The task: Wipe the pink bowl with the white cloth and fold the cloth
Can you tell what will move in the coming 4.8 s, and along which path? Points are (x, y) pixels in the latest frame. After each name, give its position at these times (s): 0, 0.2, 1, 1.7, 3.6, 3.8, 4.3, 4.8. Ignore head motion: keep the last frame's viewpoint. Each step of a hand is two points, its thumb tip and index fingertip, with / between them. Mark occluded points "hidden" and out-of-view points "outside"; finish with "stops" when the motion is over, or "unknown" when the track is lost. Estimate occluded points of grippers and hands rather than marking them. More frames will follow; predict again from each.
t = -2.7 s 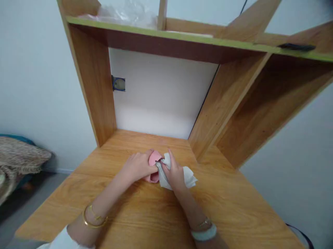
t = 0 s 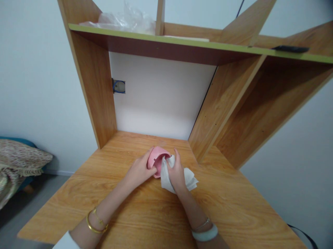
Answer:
pink bowl: (158, 161) (156, 167) (154, 164) (147, 152) (186, 156) stops
white cloth: (176, 177) (176, 178) (177, 178) (164, 198) (157, 207) (156, 205) (153, 171) (150, 174)
left hand: (154, 169)/(153, 148) (153, 167)/(156, 152) (149, 161)/(151, 154) (141, 151)/(141, 154) (157, 182)/(147, 187) (155, 182)/(150, 186) (136, 153)/(133, 159) (123, 164)/(120, 170)
right hand: (167, 160)/(174, 149) (164, 162)/(172, 149) (167, 158)/(176, 148) (165, 174)/(167, 179) unknown

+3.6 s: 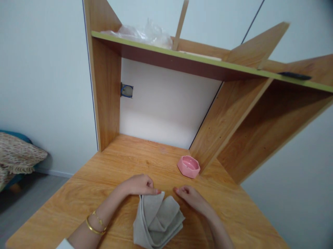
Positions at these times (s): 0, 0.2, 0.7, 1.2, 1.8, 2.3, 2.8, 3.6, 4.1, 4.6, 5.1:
white cloth: (158, 220) (157, 217) (156, 180) (152, 183) (152, 181) (154, 196) (154, 195) (153, 194) (146, 190) (135, 191) (133, 191)
left hand: (159, 192)/(148, 197) (157, 191)/(151, 195) (139, 159)/(136, 165) (124, 170)/(120, 175) (114, 192)/(123, 186) (116, 196)/(118, 197) (122, 185)/(125, 181) (147, 210)/(155, 202) (144, 223)/(153, 206) (130, 225)/(141, 216) (114, 210)/(122, 203)

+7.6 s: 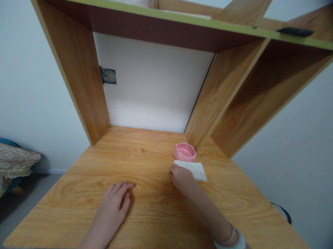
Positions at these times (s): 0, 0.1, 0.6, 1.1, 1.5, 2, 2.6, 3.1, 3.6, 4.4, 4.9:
left hand: (128, 194)/(134, 189) (128, 193)/(134, 187) (142, 168)/(149, 160) (142, 172)/(149, 162) (142, 173)/(149, 162) (141, 174)/(148, 164) stops
right hand: (173, 173)/(170, 176) (169, 173)/(166, 174) (147, 179)/(147, 162) (148, 179)/(148, 163) (148, 179)/(148, 164) (148, 179)/(149, 164) (149, 179)/(149, 164) (149, 179)/(148, 164) (149, 179)/(149, 164) (149, 179)/(148, 164) (176, 148)/(176, 141)

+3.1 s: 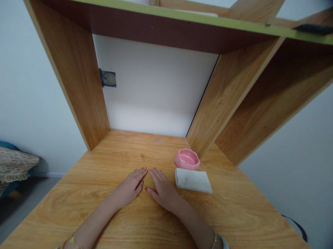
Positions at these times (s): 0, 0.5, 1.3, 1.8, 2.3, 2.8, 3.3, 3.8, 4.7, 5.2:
pink bowl: (187, 159) (187, 159) (187, 159) (187, 159) (186, 159) (172, 158) (148, 173) (124, 155) (117, 155) (116, 155)
left hand: (140, 183)/(148, 172) (141, 184)/(148, 172) (141, 183)/(148, 173) (142, 183)/(148, 173) (142, 183)/(148, 173) (145, 173)/(146, 164) (142, 167)/(141, 165) (117, 155)/(120, 160) (112, 155)/(113, 159) (110, 154)/(104, 145)
right hand: (148, 189)/(148, 172) (148, 190)/(149, 172) (148, 189)/(148, 172) (178, 155)/(178, 148) (195, 160)/(195, 162) (184, 159)/(180, 156) (159, 170)/(153, 163) (157, 167)/(160, 156) (156, 169)/(156, 158) (187, 166)/(184, 162)

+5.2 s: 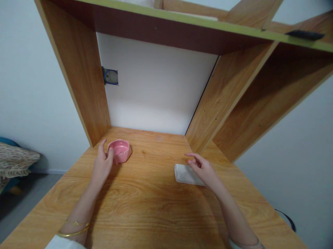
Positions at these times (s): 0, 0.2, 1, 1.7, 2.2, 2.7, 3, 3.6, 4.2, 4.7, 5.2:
white cloth: (190, 175) (189, 174) (151, 176) (112, 169) (112, 170) (111, 170) stops
left hand: (114, 149)/(107, 141) (121, 152)/(122, 146) (142, 165)/(139, 183) (103, 163)/(96, 172) (105, 161)/(100, 170) unknown
right hand: (186, 161)/(183, 158) (188, 181)/(185, 173) (159, 184)/(156, 180) (153, 175)/(155, 171) (156, 172)/(156, 170) (157, 173)/(157, 170) (159, 171)/(158, 164) (159, 175)/(158, 164) stops

